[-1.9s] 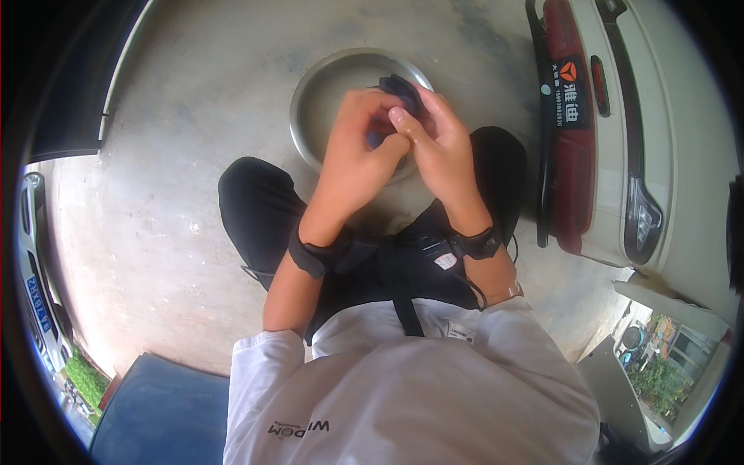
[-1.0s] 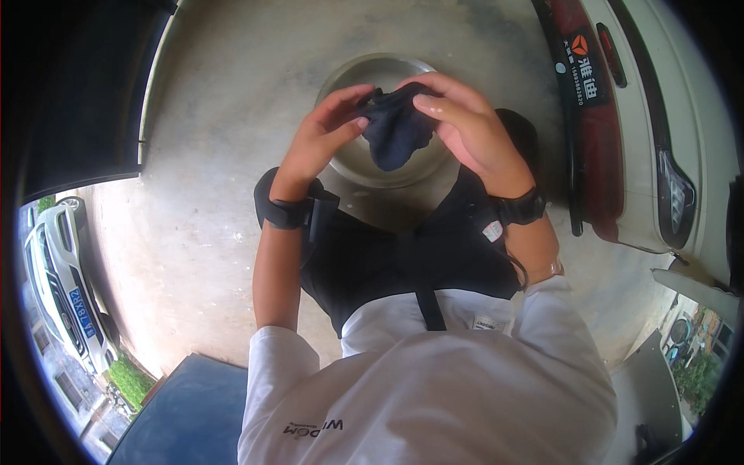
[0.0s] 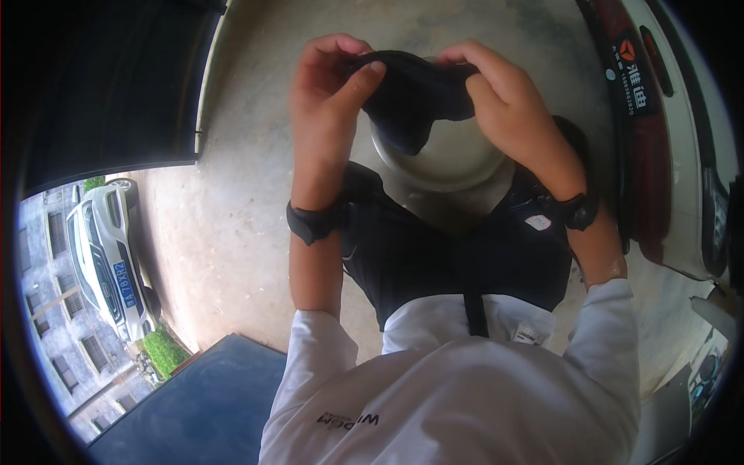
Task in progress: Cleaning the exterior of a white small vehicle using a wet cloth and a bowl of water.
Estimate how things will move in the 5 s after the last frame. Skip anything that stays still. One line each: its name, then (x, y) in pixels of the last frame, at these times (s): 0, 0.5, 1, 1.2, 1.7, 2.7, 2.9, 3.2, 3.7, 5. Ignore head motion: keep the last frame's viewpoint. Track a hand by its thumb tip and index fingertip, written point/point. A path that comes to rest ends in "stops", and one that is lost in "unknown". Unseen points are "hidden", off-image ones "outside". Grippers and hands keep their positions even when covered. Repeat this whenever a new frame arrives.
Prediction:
dark navy cloth: (409, 95) (433, 116) (401, 137) (368, 144) (427, 133) (598, 126) (610, 115) (609, 103) (614, 213) (609, 180)
left hand: (384, 69)/(363, 46) (335, 103)/(335, 94) (401, 156)/(410, 140) (343, 157)/(370, 136) (398, 105)/(429, 103) (335, 181)/(355, 184) (372, 155)/(393, 162) (449, 158)/(462, 170) (528, 174)/(531, 185) (578, 210)/(578, 217)
right hand: (469, 78)/(448, 64) (395, 56)/(414, 65) (297, 176)/(304, 170) (374, 92)/(384, 90) (438, 104)/(428, 98) (605, 136)/(626, 127) (607, 123)/(627, 126) (606, 114)/(625, 118) (613, 229)/(633, 217) (605, 189)/(622, 188)

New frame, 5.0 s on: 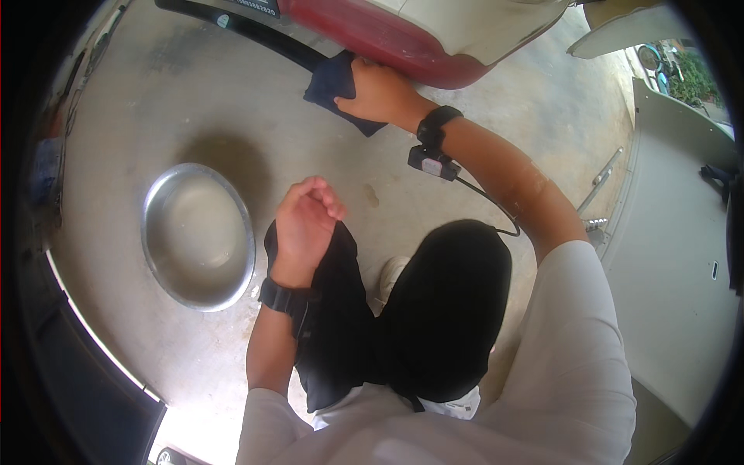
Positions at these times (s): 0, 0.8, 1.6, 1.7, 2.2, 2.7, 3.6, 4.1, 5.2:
dark navy cloth: (337, 88) (368, 114) (381, 118) (393, 126) (515, 80) (465, 64) (477, 72) (491, 55) outside
left hand: (312, 182)/(321, 188) (475, 298)/(466, 290) (433, 241)/(419, 231) (421, 237)/(408, 226) (477, 302)/(455, 271) (495, 308)/(471, 294) (487, 308)/(464, 290) (473, 326)/(473, 306) (516, 327)/(486, 320)
right hand: (343, 102)/(361, 73) (381, 135)/(389, 105) (397, 103)/(416, 115) (416, 110)/(424, 127) (547, 101)/(550, 87) (480, 64)/(506, 58) (480, 66)/(517, 72) (489, 68)/(528, 53) (512, 2)/(565, 12)

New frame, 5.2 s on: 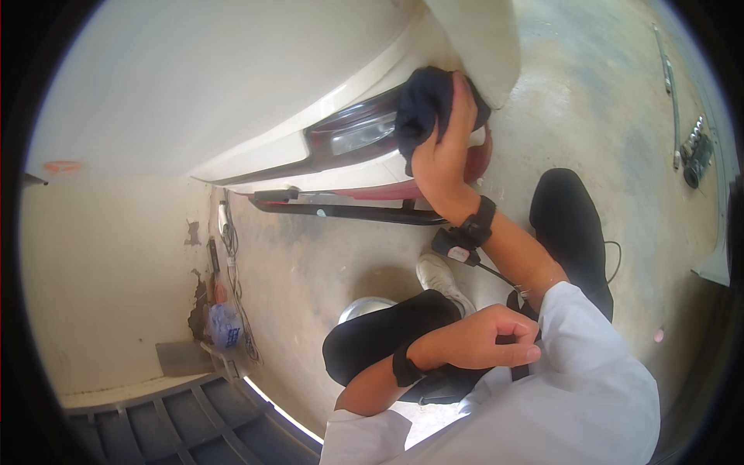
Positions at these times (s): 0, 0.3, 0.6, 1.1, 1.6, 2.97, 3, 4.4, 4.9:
dark navy cloth: (430, 110) (397, 110) (375, 151) (317, 127) (405, 133) (316, 95) (307, 86) hidden hidden
left hand: (531, 359)/(508, 358) (524, 374)/(508, 371) (531, 324)/(515, 333) (511, 347)/(505, 348) (514, 330)/(509, 332) (407, 276)/(438, 305) (404, 272)/(436, 302) (427, 182)/(452, 209) (408, 161)/(434, 182)
right hand: (430, 116)/(455, 78) (399, 116)/(408, 75) (369, 189)/(341, 183) (308, 154)/(276, 140) (412, 136)/(392, 127) (329, 113)/(290, 94) (328, 111)/(288, 94) unknown

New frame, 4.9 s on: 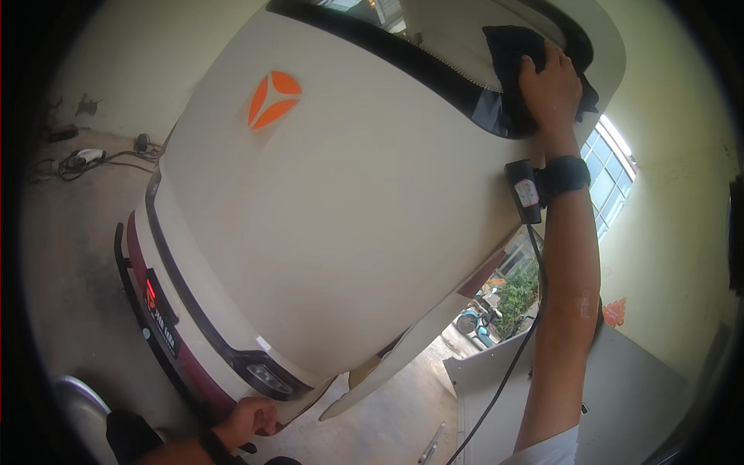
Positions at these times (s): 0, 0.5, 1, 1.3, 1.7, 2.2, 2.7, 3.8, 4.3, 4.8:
dark navy cloth: (529, 72) (346, 89) (240, 225) (321, 139) (292, 135) (279, 210) (357, 225) (244, 334) (228, 392) (191, 357)
left hand: (268, 401)/(272, 419) (286, 418)/(288, 434) (304, 421)/(302, 436) (304, 426)/(301, 438) (316, 449)/(309, 458) (310, 462)/outside outside outside outside outside
right hand: (528, 57)/(552, 42) (341, 87)/(360, 54) (232, 237)/(228, 209) (320, 139)/(315, 108) (281, 133)/(294, 104) (265, 222)/(267, 191) (334, 218)/(353, 178) (239, 335)/(229, 317) (230, 405)/(214, 388) (190, 367)/(182, 351)

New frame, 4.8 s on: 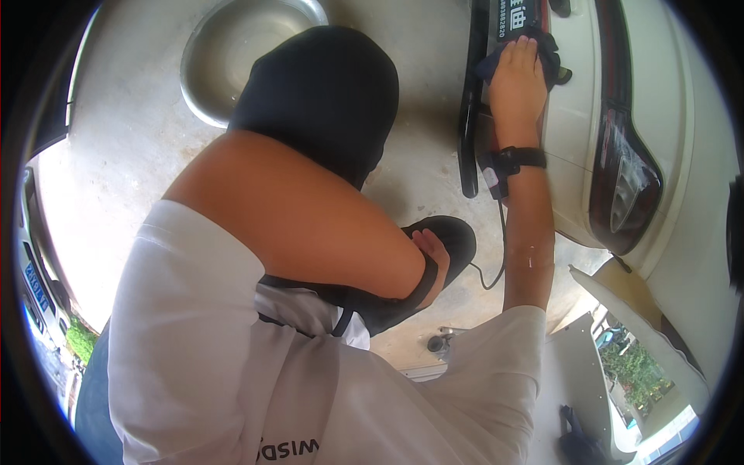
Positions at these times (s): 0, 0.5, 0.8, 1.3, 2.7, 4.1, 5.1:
dark navy cloth: (523, 58) (510, 147) (523, 71) (513, 178) (498, 67) (480, 170) (501, 188)
left hand: (396, 265)/(405, 247) (416, 261)/(423, 240) (416, 264)/(422, 238) (412, 274)/(423, 244) (385, 270)/(393, 248) (365, 244)/(377, 238) (362, 223)/(368, 214)
right hand: (509, 64)/(517, 43) (494, 158)/(503, 128) (498, 83)/(505, 54) (502, 186)/(519, 165) (483, 60)/(492, 53) (468, 174)/(487, 164) (484, 175)/(512, 194)

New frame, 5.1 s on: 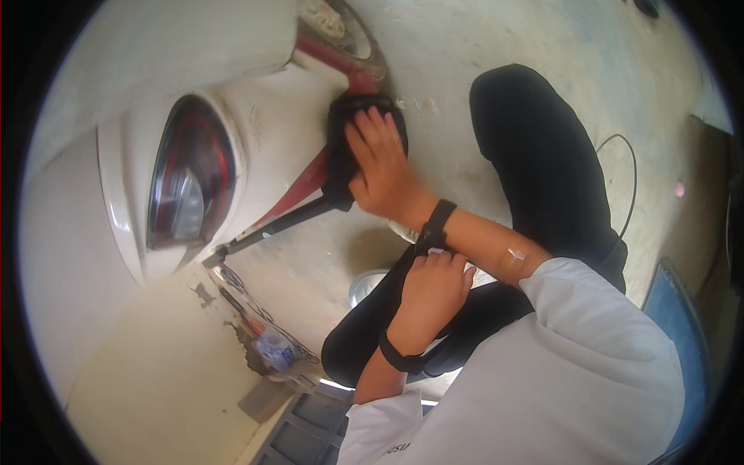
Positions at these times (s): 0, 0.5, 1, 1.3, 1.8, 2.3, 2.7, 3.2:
dark navy cloth: (358, 142) (357, 132) (353, 150) (320, 207) (351, 142) (357, 166) (353, 176) (354, 144)
left hand: (469, 270)/(459, 266) (440, 266)/(436, 265) (412, 277)/(406, 284) (368, 285)/(373, 298) (379, 268)/(379, 274) (419, 280)/(418, 286) (486, 329)/(481, 330) (519, 322)/(515, 326)
right hand: (363, 171)/(351, 129) (357, 141)/(379, 96) (366, 138)/(386, 118) (339, 177)/(335, 175) (384, 89)/(363, 89) (378, 119)/(346, 131) (412, 146)/(393, 160) (378, 138)/(363, 135)

